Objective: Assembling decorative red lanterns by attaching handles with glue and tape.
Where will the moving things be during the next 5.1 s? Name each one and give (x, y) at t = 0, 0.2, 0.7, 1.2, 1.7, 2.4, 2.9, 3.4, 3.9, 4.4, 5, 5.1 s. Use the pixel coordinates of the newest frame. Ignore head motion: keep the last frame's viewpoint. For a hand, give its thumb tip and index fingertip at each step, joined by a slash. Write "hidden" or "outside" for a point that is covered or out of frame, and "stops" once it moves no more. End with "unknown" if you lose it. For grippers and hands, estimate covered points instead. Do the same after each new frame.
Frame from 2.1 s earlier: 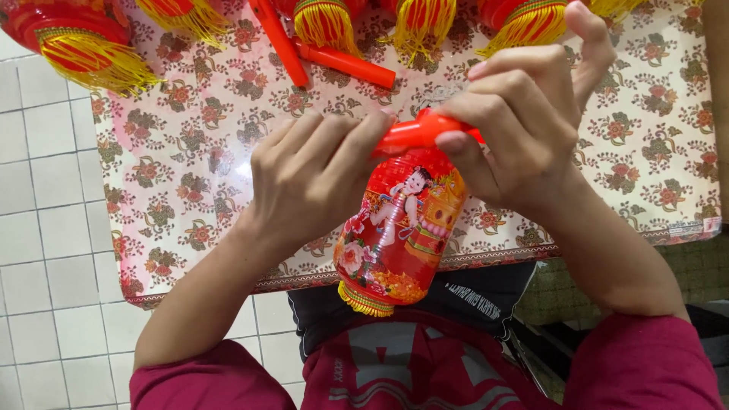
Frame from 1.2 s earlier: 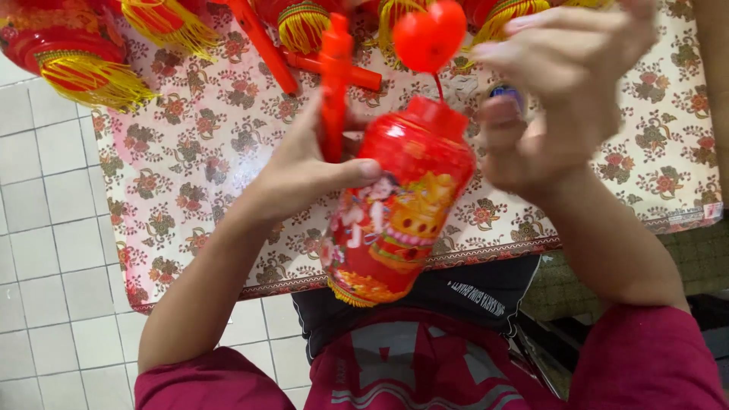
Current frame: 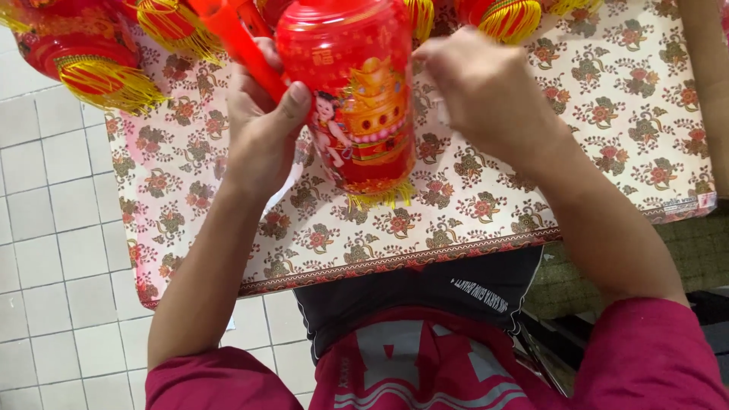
red printed lantern with yellow tassel: (355, 97) (381, 114) (385, 103) (408, 125) (396, 129) (388, 97) (421, 136) (385, 96) (417, 135) (380, 100) (416, 110) (412, 113)
red plastic lantern handle: (245, 48) (277, 55) (278, 65) (324, 82) (309, 70) (297, 66) (337, 74) (302, 50) (346, 55) (298, 27) (343, 65) (339, 72)
crumpled white cloth: (431, 105) (470, 118) (470, 91) (471, 60) (428, 81) (380, 105) (499, 48) (499, 55) (498, 62) (494, 69) (489, 77) (471, 95)
left hand: (304, 86)/(284, 71) (331, 101)/(322, 87) (325, 100)/(323, 93) (396, 170)/(307, 67) (370, 155)/(361, 77) (371, 123)/(334, 65) (384, 152)/(378, 81) (339, 99)/(303, 59) (368, 121)/(372, 66) (335, 120)/(348, 57) (365, 114)/(370, 71) (383, 137)/(363, 64)
right hand: (434, 55)/(422, 64) (495, 95)/(483, 122) (376, 237)/(340, 189) (472, 87)/(468, 3) (410, 118)/(396, 73) (376, 161)/(349, 125) (512, 76)/outside (358, 189)/(322, 152) (504, 84)/(481, 6) (396, 184)/(390, 142) (492, 68)/outside (476, 76)/(474, 3)

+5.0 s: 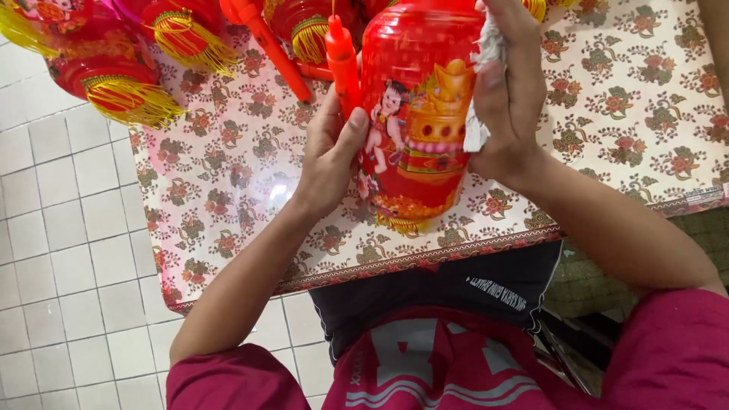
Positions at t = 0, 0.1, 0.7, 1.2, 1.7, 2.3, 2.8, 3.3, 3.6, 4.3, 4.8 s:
red printed lantern with yellow tassel: (417, 114) (413, 117) (406, 137) (413, 133) (400, 139) (342, 113) (352, 118) (323, 88) (395, 54) outside outside
red plastic lantern handle: (345, 74) (342, 81) (340, 71) (355, 93) (342, 70) (247, 11) (257, 30) (204, 33) (310, 53) (486, 15) (461, 10)
crumpled white cloth: (483, 80) (469, 97) (480, 98) (463, 120) (465, 122) (394, 203) (437, 56) hidden hidden (415, 113) (415, 113)
left hand: (368, 120)/(371, 78) (386, 142)/(365, 71) (365, 148)/(385, 89) (398, 154)/(377, 77) (360, 140)/(379, 99) (273, 95)/(361, 68) (276, 95)/(315, 66) (247, 96)/(252, 35) (309, 73)/(347, 37) outside (472, 4)/outside
right hand: (488, 70)/outside (472, 78)/(467, 8) (476, 102)/(446, 34) (465, 115)/(481, 21) (466, 125)/(441, 57) (368, 208)/(370, 157) (447, 68)/(432, 23) (408, 90)/(397, 46) (428, 132)/outside (585, 1)/outside (502, 4)/outside

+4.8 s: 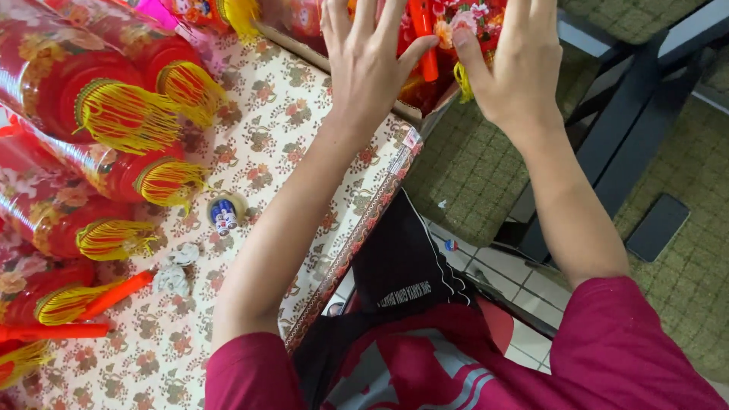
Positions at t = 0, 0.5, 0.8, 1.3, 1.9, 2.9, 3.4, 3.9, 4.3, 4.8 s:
red printed lantern with yellow tassel: (469, 25) (504, 26) outside outside outside outside outside outside outside hidden
red plastic lantern handle: (425, 40) outside outside outside outside outside outside outside hidden hidden
red printed lantern with yellow tassel: hidden hidden hidden hidden hidden hidden hidden hidden (421, 146) (384, 177)
red plastic lantern handle: hidden hidden hidden hidden hidden hidden hidden hidden (284, 49) (307, 127)
small red handle cap: hidden hidden hidden hidden hidden hidden hidden hidden (315, 30) (344, 114)
left hand: (437, 34)/outside (460, 39)/(444, 2) (428, 47)/(409, 60) (335, 80)/(329, 73) (342, 84)/(329, 52) outside unknown
right hand: (455, 36)/outside (481, 47)/outside (470, 31)/outside (372, 68)/(368, 16) (388, 84)/(387, 45) unknown

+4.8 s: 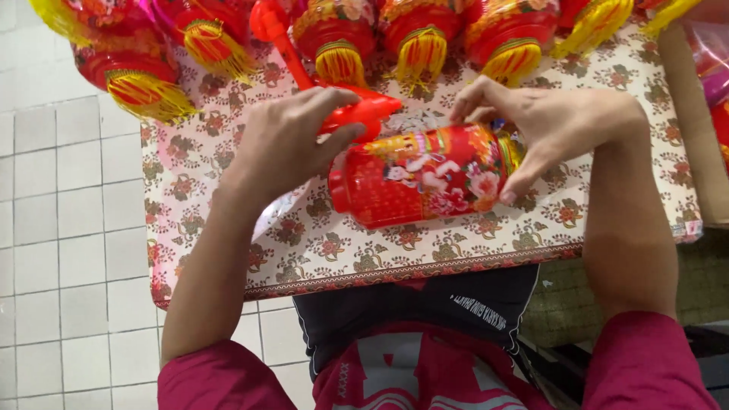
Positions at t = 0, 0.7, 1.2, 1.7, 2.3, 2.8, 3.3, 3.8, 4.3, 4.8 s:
red printed lantern with yellow tassel: (421, 174) (445, 188) stops
red plastic lantern handle: (347, 115) (374, 127) (380, 121) (373, 112) (379, 120) (381, 129) (385, 125) (388, 123) (387, 124) (363, 106)
small red handle cap: (387, 106) (422, 119) (422, 113) (438, 103) (441, 101) (440, 113) (436, 115) (435, 113) (429, 109) (434, 96)
left hand: (360, 125)/(358, 105) (387, 124)/(395, 110) (395, 130)/(386, 105) (380, 124)/(362, 101) (385, 138)/(358, 118) (382, 168)/(359, 111) (382, 143)/(370, 114) (388, 132)/(373, 113) (394, 134)/(374, 122) (378, 115)/(365, 91)
right hand: (505, 201)/(455, 122) (418, 138)/(416, 105) (409, 126)/(411, 99) (424, 124)/(422, 92) (428, 122)/(424, 88) (419, 132)/(422, 97) (414, 133)/(420, 98) (415, 130)/(420, 97) (415, 117)/(420, 93) (427, 103)/(432, 83)

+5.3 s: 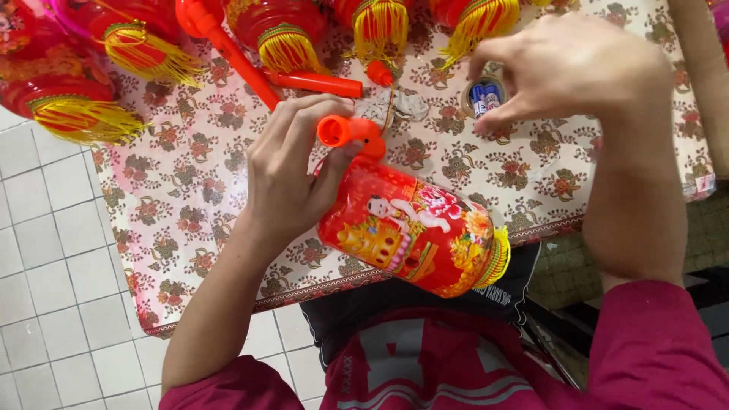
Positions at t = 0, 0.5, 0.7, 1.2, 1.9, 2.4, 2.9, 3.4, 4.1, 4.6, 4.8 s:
red plastic lantern handle: (346, 131) (315, 160) (359, 169) (356, 144) (343, 134) (349, 139) (350, 130) (353, 132) (352, 135) (318, 114) (324, 109)
blue and white AA battery: (478, 100) (476, 82) (480, 82) (451, 53) (412, 106) (396, 127) hidden hidden hidden hidden hidden
blue and white AA battery: (492, 98) (492, 98) (492, 98) (492, 98) (492, 98) (489, 97) (486, 95) (483, 94) (395, 129) (337, 81) (336, 87)
left hand: (355, 134)/(347, 112) (344, 153)/(336, 129) (376, 170)/(374, 148) (369, 154)/(356, 111) (360, 140)/(347, 108) (362, 148)/(355, 108) (353, 138)/(359, 105) (355, 139)/(358, 105) (375, 143)/(365, 104) (338, 115)/(322, 94) (334, 115)/(318, 119)
right hand: (474, 132)/(479, 77) (467, 92)/(486, 84) (465, 91)/(486, 79) (459, 39)/(465, 37) (439, 113)/(451, 80) (409, 141)/(428, 127) (439, 81)/(445, 85) (482, 110)/(489, 96) (394, 145)/(404, 116) (380, 122)/(369, 105) (381, 112)/(376, 93)

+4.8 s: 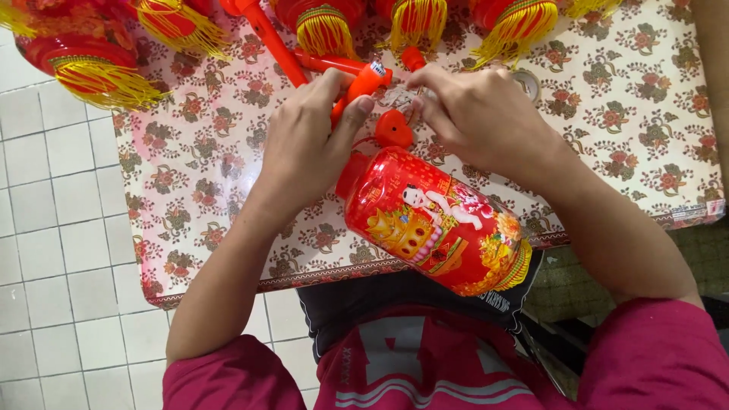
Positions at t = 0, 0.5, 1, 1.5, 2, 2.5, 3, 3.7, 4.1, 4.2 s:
red printed lantern with yellow tassel: (435, 220) (435, 220) (428, 229) (440, 215) (432, 224) (436, 220) (438, 219) (442, 219) (429, 241) (429, 243)
red plastic lantern handle: (360, 91) (362, 106) (359, 98) (373, 102) (379, 106) (380, 106) (374, 117) (379, 121) stops
small red handle cap: (413, 58) (419, 67) (423, 68) (413, 91) (423, 95) (422, 97) (422, 107) (424, 111) (435, 102) (435, 104)
blue and white AA battery: (377, 69) (390, 94) (390, 88) hidden hidden hidden hidden hidden hidden hidden
left hand: (371, 97)/(351, 102) (374, 115)/(363, 93) (373, 112)/(363, 84) (369, 107)/(383, 69) (387, 120)/(388, 78) (384, 109)/(387, 79) (393, 126)/(388, 97) (395, 138)/(385, 104) (405, 140)/(367, 97) (402, 145)/(372, 92)
right hand: (414, 102)/(410, 83) (416, 96)/(428, 90) (418, 91)/(439, 54) (415, 96)/(416, 78) (420, 103)/(420, 77) (421, 102)/(418, 84) (421, 116)/(421, 93) (418, 120)/(416, 97) (423, 113)/(422, 94) (421, 114)/(421, 95)

